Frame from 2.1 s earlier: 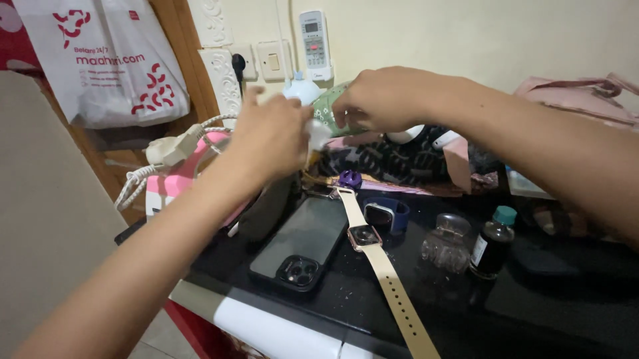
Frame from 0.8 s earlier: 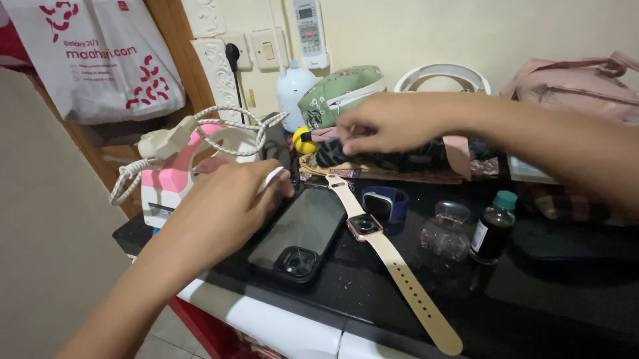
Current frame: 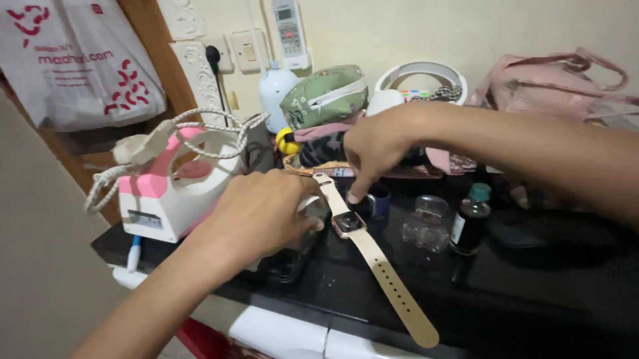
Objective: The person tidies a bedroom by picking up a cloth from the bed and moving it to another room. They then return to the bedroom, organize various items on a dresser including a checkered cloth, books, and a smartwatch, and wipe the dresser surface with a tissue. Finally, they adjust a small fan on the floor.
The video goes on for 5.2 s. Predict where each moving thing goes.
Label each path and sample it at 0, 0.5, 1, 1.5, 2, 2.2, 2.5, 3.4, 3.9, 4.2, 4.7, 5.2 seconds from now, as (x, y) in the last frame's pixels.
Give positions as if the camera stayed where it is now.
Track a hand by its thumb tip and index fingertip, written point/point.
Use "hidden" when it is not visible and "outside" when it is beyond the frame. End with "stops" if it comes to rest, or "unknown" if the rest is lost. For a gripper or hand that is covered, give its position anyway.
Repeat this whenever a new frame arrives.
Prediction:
white tissue: (309, 202) (348, 222) (359, 162) (552, 143) (559, 182) (560, 192) (455, 170) (402, 191) (379, 196) (364, 209) (346, 171) (376, 215)
smartwatch with cream strap: (348, 223) (351, 227) (371, 166) (558, 151) (559, 213) (547, 211) (535, 212) (531, 246) (530, 239) (558, 247) stops
smartwatch with navy strap: (369, 202) (431, 154) (566, 291) (583, 285) stops
clear hair claw clip: (426, 223) (426, 223) (426, 223) (426, 223) (426, 223) (426, 223) (426, 223) (426, 223) (426, 223) (426, 223) (404, 225) (396, 215)
left hand: (310, 225)/(313, 205) (342, 243)/(366, 233) (370, 185)/(379, 170) (542, 163)/(572, 134) (556, 211)/(575, 177) (551, 228)/(554, 194) (490, 202)/(475, 163) (424, 216)/(416, 181) (400, 238)/(415, 171) (402, 239)/(399, 164) (323, 179)/(354, 150) (362, 215)/(366, 209)
right hand: (354, 202)/(372, 183) (445, 154)/(468, 159) (594, 299)/(595, 299) outside/(618, 129) (588, 227)/(579, 207) (585, 233)/(582, 218) (564, 219)/(558, 210) (579, 253)/(546, 240) (575, 234)/(537, 220) (563, 200)/(532, 203) (416, 249)/(393, 197) (417, 239)/(391, 190)

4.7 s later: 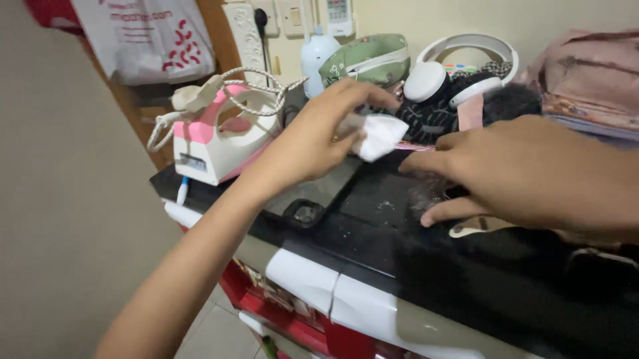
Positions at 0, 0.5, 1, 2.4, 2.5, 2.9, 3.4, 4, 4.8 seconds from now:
white tissue: (377, 136) (402, 185) (362, 269) (463, 296) (405, 298) (379, 181) (319, 274) (254, 222) (330, 177)
clear hair claw clip: (427, 194) (421, 185) (433, 193) (425, 168) (419, 170) (413, 164) (414, 169) (428, 167) (446, 165)
smartphone in dark case: (315, 191) (315, 191) (315, 191) (315, 191) (315, 191) (315, 191) (315, 191) (317, 201) (359, 140)
left hand: (354, 142)/(388, 115) (389, 183)/(393, 178) (345, 259)/(360, 265) (438, 306)/(450, 303) (399, 291)/(410, 286) (376, 184)/(377, 174) (314, 272)/(325, 265) (250, 219)/(265, 212) (323, 188)/(334, 184)
right hand: (437, 220)/(422, 169) (440, 211)/(421, 162) (452, 215)/(429, 171) (436, 189)/(417, 162) (433, 193)/(415, 168) (426, 192)/(412, 156) (428, 197)/(414, 169) (373, 191)/(292, 178) (417, 159)/(345, 114)

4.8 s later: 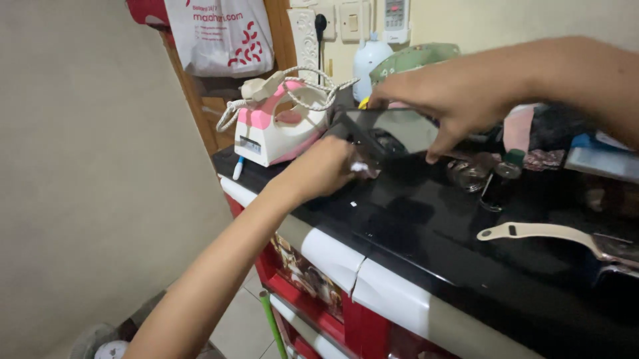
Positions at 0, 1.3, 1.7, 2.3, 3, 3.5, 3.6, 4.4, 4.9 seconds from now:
white tissue: (360, 168) (323, 215) (276, 266) (308, 278) (376, 253) (299, 245) (271, 228) (227, 173) (130, 226)
smartphone in dark case: (389, 133) (410, 200) (423, 192) stops
small purple hair clip: hidden hidden hidden (468, 182) (412, 179) (378, 177) stops
rolled gray cloth: (343, 103) (343, 103) (343, 103) (343, 103) (343, 103) (343, 103) (330, 152) (335, 129) (343, 152)
blue marker with white cap: (239, 168) (239, 168) (239, 168) (239, 168) (239, 168) (239, 168) (239, 168) (237, 165) (183, 167)
left hand: (354, 176)/(364, 174) (320, 217)/(331, 220) (273, 257)/(288, 257) (315, 260)/(322, 268) (389, 248)/(400, 243) (301, 242)/(326, 221) (278, 217)/(295, 200) (244, 169)/(235, 162) (158, 209)/(157, 199)
right hand: (443, 158)/(381, 111) (447, 187)/(389, 181) (432, 162)/(404, 149) (474, 198)/(451, 178) (396, 164)/(377, 154) (375, 174)/(368, 157) (365, 162)/(355, 146) (366, 138)/(334, 126) (384, 162)/(355, 157)

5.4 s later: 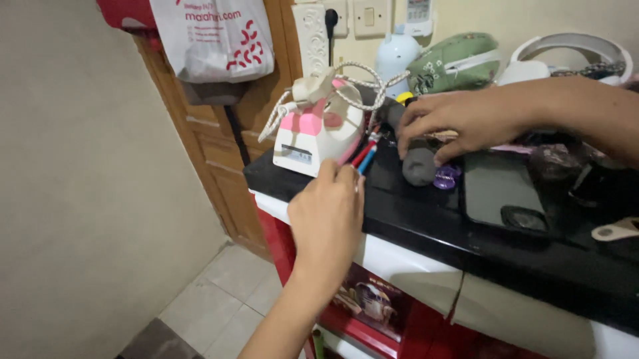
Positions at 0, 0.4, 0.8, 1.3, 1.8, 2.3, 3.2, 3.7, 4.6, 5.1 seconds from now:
white tissue: (220, 219) (262, 178) (303, 139) (188, 280) outside outside (138, 282) (213, 203) (283, 194) (284, 193)
brown wooden door with lever handle: (225, 145) (225, 145) (225, 145) (225, 145) (225, 145) (225, 145) (225, 145) (225, 145) (234, 138) (246, 147)
left hand: (356, 179)/(346, 178) (370, 159)/(346, 151) (300, 160)/(309, 114) (204, 287)/(189, 282) outside outside (115, 292)/(118, 286) (186, 219)/(194, 218) (296, 171)/(291, 184) (294, 178)/(296, 195)
right hand: (443, 160)/(409, 157) (443, 146)/(403, 144) (359, 133)/(339, 133) (226, 258)/(209, 262) outside outside (142, 277)/(138, 276) (215, 203)/(217, 205) (281, 194)/(283, 197) (282, 195)/(284, 198)

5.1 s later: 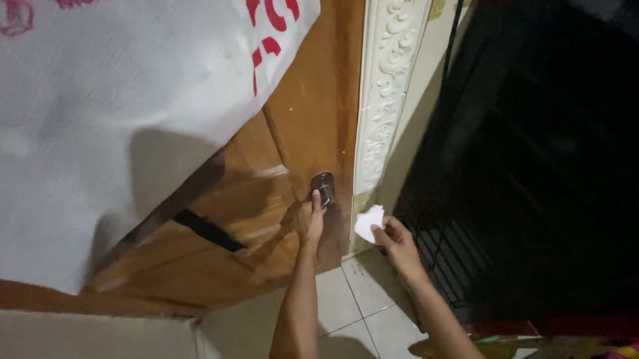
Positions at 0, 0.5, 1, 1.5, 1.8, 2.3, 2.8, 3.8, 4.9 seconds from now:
white tissue: (369, 223) (417, 247) (426, 280) (384, 286) (325, 267) (224, 207) (187, 138) (257, 75) (359, 18)
brown wooden door with lever handle: (230, 214) (235, 268) (177, 350) outside stops
left hand: (318, 192)/(326, 209) (321, 269)/(320, 276) outside outside (311, 308)/(324, 295) (217, 212)/(218, 214) (180, 138)/(184, 143) (257, 80)/(259, 80) (324, 51)/(327, 54)
right hand: (372, 228)/(376, 229) (419, 252)/(423, 249) (430, 282)/(429, 284) (392, 289)/(388, 285) (331, 269)/(328, 266) (226, 208)/(230, 204) (186, 128)/(187, 129) (258, 63)/(260, 69) (355, 31)/(358, 23)

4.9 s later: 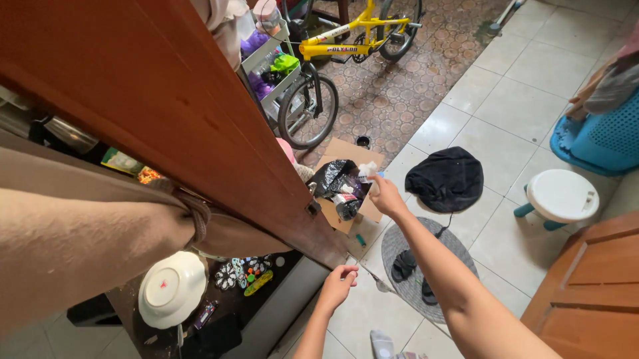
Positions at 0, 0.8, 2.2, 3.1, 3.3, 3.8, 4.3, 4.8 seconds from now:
left hand: (352, 275)/(356, 271) (382, 316)/(389, 316) outside outside outside outside unknown
right hand: (372, 197)/(369, 179) (407, 323)/(400, 313) outside outside unknown

